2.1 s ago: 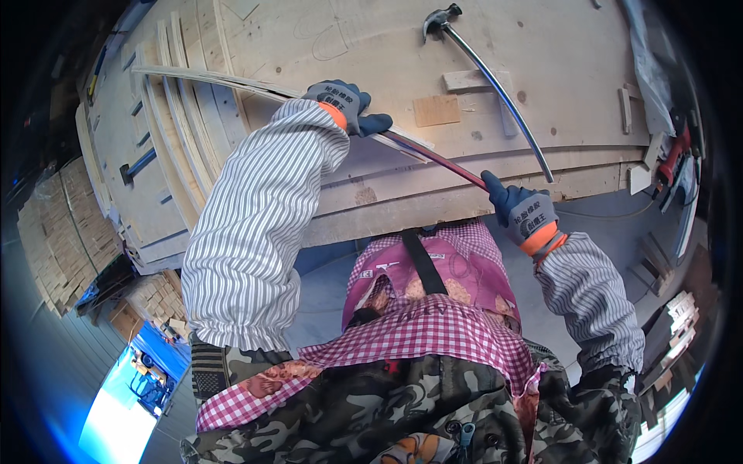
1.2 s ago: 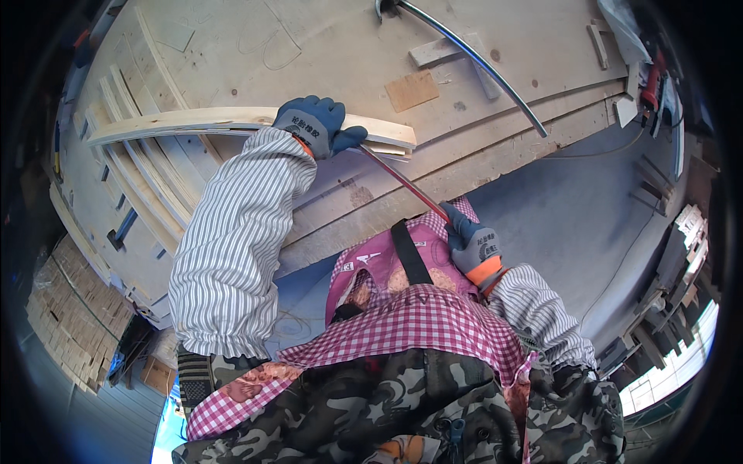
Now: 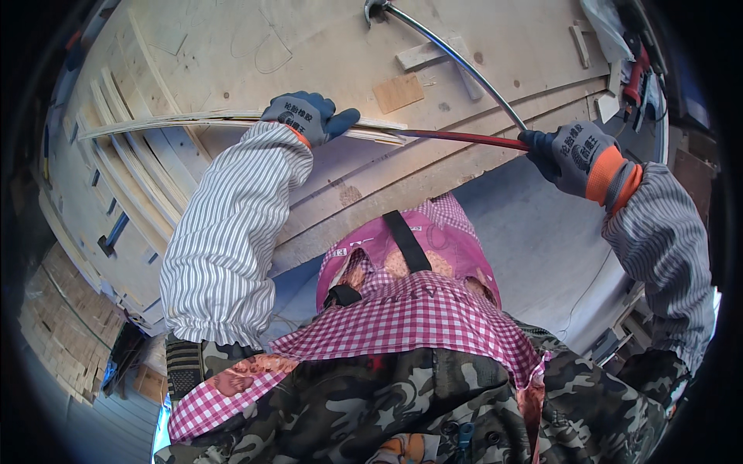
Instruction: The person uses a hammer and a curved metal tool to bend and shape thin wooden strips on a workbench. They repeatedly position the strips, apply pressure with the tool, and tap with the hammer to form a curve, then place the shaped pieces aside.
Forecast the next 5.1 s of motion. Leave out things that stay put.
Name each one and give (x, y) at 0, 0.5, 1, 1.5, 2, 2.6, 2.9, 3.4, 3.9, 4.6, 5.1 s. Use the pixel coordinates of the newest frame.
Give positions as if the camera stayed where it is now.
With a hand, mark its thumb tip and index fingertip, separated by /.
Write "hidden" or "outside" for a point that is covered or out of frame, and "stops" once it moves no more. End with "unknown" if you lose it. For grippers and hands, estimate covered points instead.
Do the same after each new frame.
red metal pry bar: (470, 137) (462, 155) (487, 133) (482, 157) (487, 161) (482, 131) (458, 157) (433, 194) (430, 185) (415, 195) (436, 181)
long layered wooden strips: (238, 118) (237, 127) (247, 127) (242, 127) (248, 126) (233, 115) (227, 114) (236, 109) (232, 106) (231, 111) (229, 105)
left hand: (350, 115)/(321, 118) (340, 131)/(322, 128) (350, 129)/(336, 127) (342, 130)/(325, 124) (358, 126)/(328, 121) (335, 125)/(321, 114) (339, 120)/(324, 112) (353, 117)/(335, 107) (335, 119)/(324, 95) (339, 126)/(326, 106) (332, 110)/(320, 96)
right hand: (546, 156)/(535, 138) (536, 177)/(525, 161) (558, 139)/(550, 121) (555, 179)/(550, 160) (546, 183)/(546, 162) (560, 149)/(559, 133) (512, 194)/(514, 194) (462, 268)/(458, 244) (461, 241)/(456, 214) (441, 269)/(438, 241) (477, 241)/(456, 218)

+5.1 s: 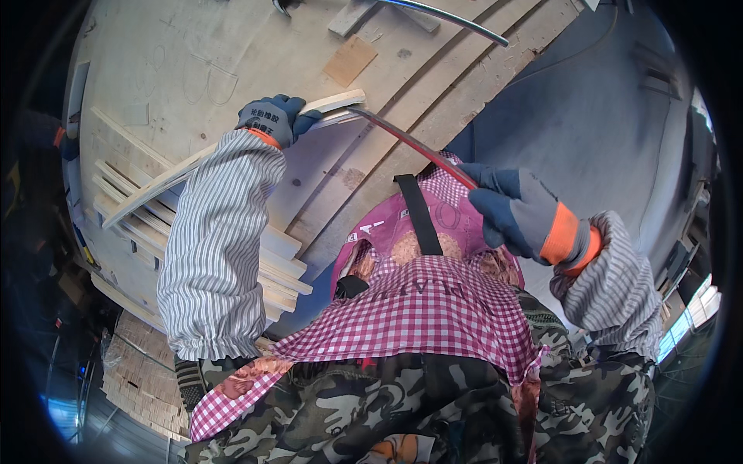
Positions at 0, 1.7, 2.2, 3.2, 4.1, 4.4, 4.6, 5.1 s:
red metal pry bar: (423, 148) (464, 112) (468, 120) (448, 94) (445, 165) (445, 153) (443, 147) (451, 111)
long layered wooden strips: (218, 151) (229, 156) (233, 159) (235, 146) (246, 157) (238, 155) (230, 161) (234, 159)
left hand: (311, 115)/(298, 106) (335, 123)/(315, 118) (340, 129)/(317, 125) (339, 104)/(327, 102) (354, 136)/(332, 120) (352, 138)/(329, 107) (345, 135)/(328, 108) (352, 109)/(322, 88)
right hand: (489, 201)/(462, 180) (546, 128)/(526, 128) (544, 132)/(525, 136) (514, 87)/(513, 109) (488, 212)/(482, 196) (486, 199)/(479, 181) (481, 192)/(474, 173) (484, 148)/(482, 155)

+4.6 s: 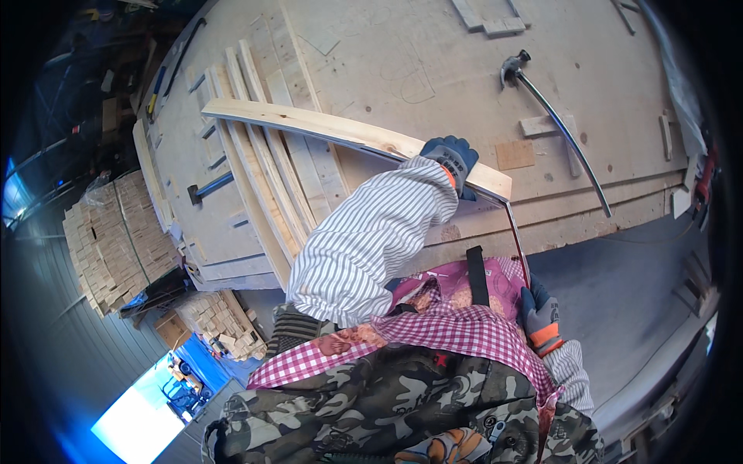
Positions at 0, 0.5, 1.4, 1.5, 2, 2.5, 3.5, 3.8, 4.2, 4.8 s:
red metal pry bar: (519, 244) (537, 222) (536, 238) (536, 239) (547, 234) (595, 230) (608, 154) (620, 190) (617, 217) (559, 190)
long layered wooden strips: (366, 137) (373, 139) (362, 157) (362, 157) (368, 151) (388, 143) (441, 132) (438, 127) (438, 106) (445, 124)
left hand: (466, 189)/(466, 160) (487, 176)/(479, 145) (483, 197)/(478, 167) (484, 196)/(479, 165) (496, 193)/(488, 161) (508, 180)/(492, 137) (465, 154)/(445, 128) (462, 149)/(444, 129) (469, 116)/(443, 108) (475, 131)/(442, 133)
right hand: (525, 291)/(527, 275) (541, 262)/(537, 266) (546, 277)/(540, 293) (547, 278)/(540, 295) (560, 271)/(553, 283) (607, 272)/(603, 284) (641, 168)/(640, 163) (649, 236)/(643, 245) (606, 275)/(597, 276) (586, 256)/(579, 255)

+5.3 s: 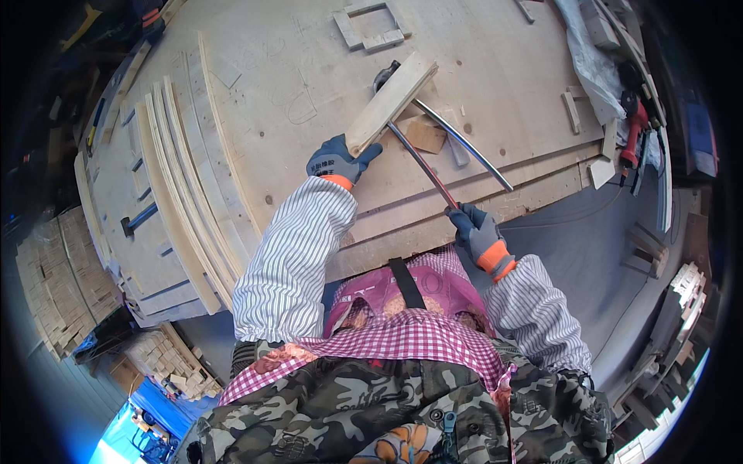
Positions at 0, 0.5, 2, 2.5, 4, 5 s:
red metal pry bar: (425, 167) (386, 158) (390, 166) (382, 167) (259, 119) (269, 173)
long layered wooden strips: (354, 142) (318, 161) (307, 195) (316, 199) (265, 112) (330, 161)
small square plywood piece: (423, 135) (423, 135) (423, 135) (423, 135) (439, 151) (382, 125)
left hand: (380, 149)/(354, 148) (329, 170)/(308, 165) (321, 203)/(293, 186) (329, 205)/(302, 190) (241, 127)/(256, 129) (178, 177)/(184, 172)
right hand: (451, 212)/(447, 216) (425, 188)/(417, 198) (438, 205)/(415, 210) (424, 209)/(400, 218) (454, 145)/(468, 130) (416, 105)/(357, 102)

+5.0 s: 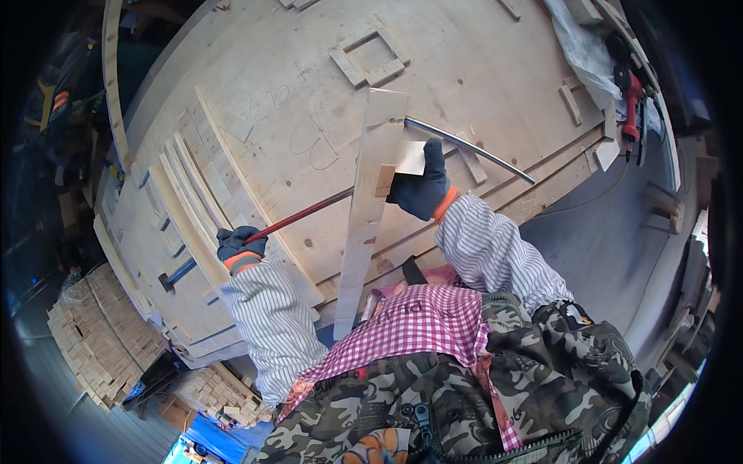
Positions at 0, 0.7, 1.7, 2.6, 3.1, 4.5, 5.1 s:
red metal pry bar: (304, 213) (309, 256) (322, 268) (256, 323) (306, 297) (335, 322) (321, 295)
long layered wooden strips: (368, 203) (382, 229) (394, 250) (413, 250) (346, 261) (367, 231) (360, 231)
small square plywood piece: (407, 158) (491, 122) (437, 169) hidden hidden hidden hidden
left hand: (216, 233)/(221, 228) (211, 275)/(215, 277) (223, 287)/(230, 289) (191, 356)/(203, 348) (325, 295)/(309, 272) (377, 259)/(339, 255) (248, 317)/(268, 307)
right hand: (437, 138)/(380, 141) (478, 151)/(479, 120) (413, 216)/(407, 183) (436, 175)/(446, 166) (349, 232)/(314, 190) (380, 207)/(362, 198) (376, 176)/(355, 175)

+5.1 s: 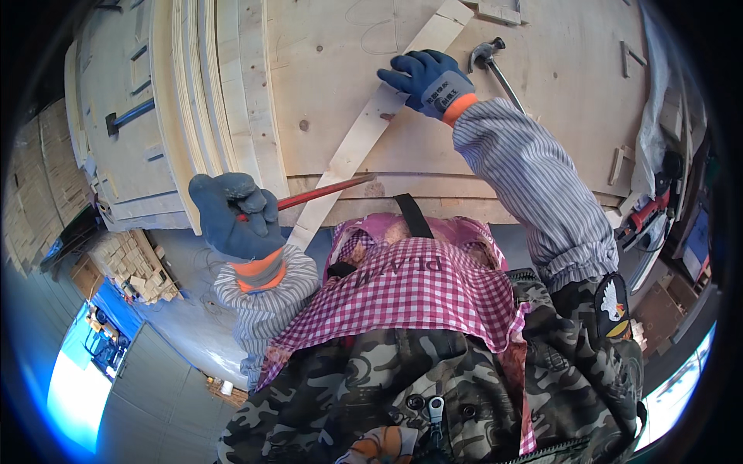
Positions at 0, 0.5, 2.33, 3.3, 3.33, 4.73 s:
red metal pry bar: (311, 195) (296, 178) (392, 99) (449, 85) (446, 91) (459, 84)
long layered wooden strips: (365, 133) (351, 132) (367, 97) (358, 134) (356, 138) (358, 132)
left hand: (201, 195)/(233, 187) (123, 256)/(161, 236) (364, 119)/(350, 110) (343, 145)/(336, 135) (342, 146)/(335, 135) (346, 140)/(338, 131)
right hand: (414, 89)/(393, 75) (403, 75)/(375, 67) (348, 183)/(333, 177) (575, 50)/(569, 61) (576, 54)/(570, 66) (595, 58)/(577, 56)

